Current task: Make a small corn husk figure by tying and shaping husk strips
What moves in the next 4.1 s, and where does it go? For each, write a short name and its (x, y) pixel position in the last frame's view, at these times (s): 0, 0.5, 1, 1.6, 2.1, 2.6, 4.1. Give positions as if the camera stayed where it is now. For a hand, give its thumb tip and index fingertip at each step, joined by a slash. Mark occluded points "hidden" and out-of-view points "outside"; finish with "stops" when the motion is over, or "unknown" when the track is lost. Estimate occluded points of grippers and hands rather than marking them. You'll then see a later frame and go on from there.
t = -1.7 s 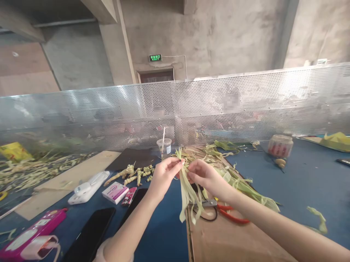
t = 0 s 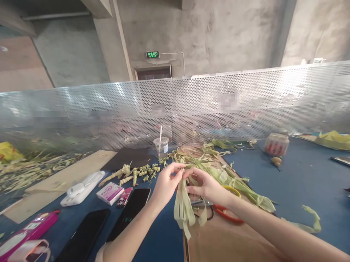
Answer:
tied bunch of corn husk strips: (184, 196) (190, 203) (200, 208) (195, 199) (198, 196) (194, 193) (189, 187)
left hand: (183, 171)/(186, 167) (187, 177)/(192, 176) (197, 186)/(196, 190) (186, 177)/(188, 175) (193, 187)/(190, 172) (189, 174)/(191, 169) (188, 180)/(192, 181)
right hand: (186, 190)/(185, 180) (189, 187)/(184, 186) (195, 165)/(194, 184) (191, 175)/(188, 168) (192, 174)/(186, 167) (193, 174)/(187, 165) (196, 186)/(187, 179)

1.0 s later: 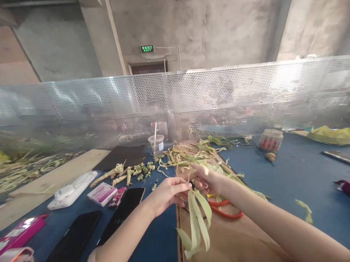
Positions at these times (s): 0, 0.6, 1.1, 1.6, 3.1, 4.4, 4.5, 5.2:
tied bunch of corn husk strips: (195, 207) (189, 198) (192, 195) (188, 192) (183, 186) (184, 187) (185, 191) (186, 208)
left hand: (191, 185)/(190, 189) (180, 176)/(182, 174) (187, 186)/(185, 170) (183, 173)/(185, 167) (182, 179)/(187, 180) (185, 187)/(184, 175) (186, 193)/(182, 180) (189, 212)/(188, 213)
right hand: (190, 163)/(189, 182) (185, 174)/(182, 167) (186, 173)/(180, 166) (187, 173)/(181, 164) (190, 186)/(181, 178) (189, 186)/(183, 176) (189, 188)/(183, 177) (190, 201)/(183, 188)

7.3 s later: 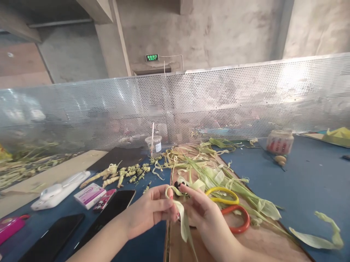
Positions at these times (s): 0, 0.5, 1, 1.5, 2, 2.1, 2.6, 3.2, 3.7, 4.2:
tied bunch of corn husk strips: (179, 208) (179, 208) (174, 210) (176, 209) (182, 214) (182, 213) (178, 208) (179, 203) stops
left hand: (172, 200)/(169, 201) (172, 196)/(178, 204) (166, 188)/(161, 199) (169, 185)/(167, 197) (177, 202)/(175, 208) (175, 198)/(175, 204) (171, 189)/(172, 193) (172, 189)/(173, 193) (175, 191)/(175, 194) (176, 193)/(174, 196)
right hand: (183, 205)/(178, 188) (184, 211)/(177, 190) (182, 208)/(177, 188) (182, 209)/(177, 187) (181, 206)/(177, 188) (180, 207)/(177, 188) (181, 214)/(177, 187) (178, 214)/(176, 187) (180, 208)/(179, 187) (179, 209)/(179, 187)

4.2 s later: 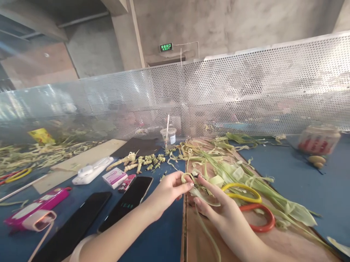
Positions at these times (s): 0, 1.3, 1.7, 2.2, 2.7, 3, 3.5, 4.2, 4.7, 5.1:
tied bunch of corn husk strips: (195, 191) (196, 194) (197, 194) (197, 193) (197, 192) (197, 197) stops
left hand: (193, 184)/(191, 186) (198, 188)/(196, 181) (199, 190)/(197, 182) (201, 195)/(201, 184) (202, 196)/(200, 192) (200, 194)/(196, 192) (199, 195)/(197, 189) (195, 201)/(197, 196) (195, 204)/(198, 200) (198, 199)/(198, 198)
right hand: (197, 199)/(196, 178) (201, 202)/(195, 177) (202, 203)/(195, 178) (202, 201)/(197, 175) (202, 202)/(196, 176) (203, 215)/(196, 176) (195, 206)/(195, 176) (205, 185)/(203, 187) (201, 188)/(203, 203) (200, 187)/(208, 210)

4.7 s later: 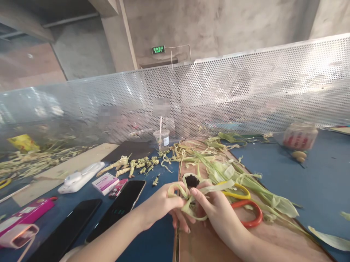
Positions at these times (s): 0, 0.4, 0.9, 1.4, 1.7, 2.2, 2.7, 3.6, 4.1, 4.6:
tied bunch of corn husk strips: (190, 198) (190, 199) (192, 199) (186, 192) (183, 186) (186, 187) (190, 202) (187, 213) (184, 204) (177, 195)
left hand: (186, 205)/(189, 201) (189, 200)/(189, 199) (194, 202)/(192, 200) (187, 188)/(183, 192) (183, 183)/(180, 186) (181, 181)/(179, 185) (191, 210)/(192, 207) (195, 216)/(196, 229) (185, 197)/(189, 209) (175, 184)/(179, 194)
right hand: (192, 189)/(195, 204) (191, 188)/(199, 211) (191, 190)/(198, 211) (189, 194)/(188, 201) (192, 199)/(186, 188) (198, 206)/(194, 175) (200, 199)/(187, 183) (193, 197)/(184, 188) (202, 195)/(195, 175) (202, 173)/(204, 173)

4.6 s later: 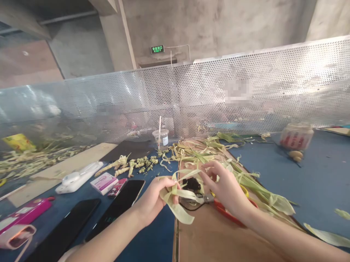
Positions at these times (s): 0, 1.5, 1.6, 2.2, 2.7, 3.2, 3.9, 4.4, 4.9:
tied bunch of corn husk strips: (177, 194) (185, 200) (184, 200) (187, 199) (188, 199) (187, 202) (187, 202) (191, 210) (195, 217)
left hand: (175, 183)/(179, 192) (176, 173)/(186, 193) (175, 174)/(185, 193) (179, 181)/(186, 193) (184, 181)/(190, 198) (175, 187)/(182, 197) (173, 201)/(195, 203) (185, 202)/(191, 217) (183, 213)/(198, 215)
right hand: (202, 172)/(203, 173) (199, 200)/(186, 197) (198, 200)/(186, 198) (193, 195)/(186, 200) (192, 196)/(192, 198) (189, 196)/(192, 200) (191, 196)/(194, 202) (185, 211)/(184, 209) (202, 204)/(185, 190)

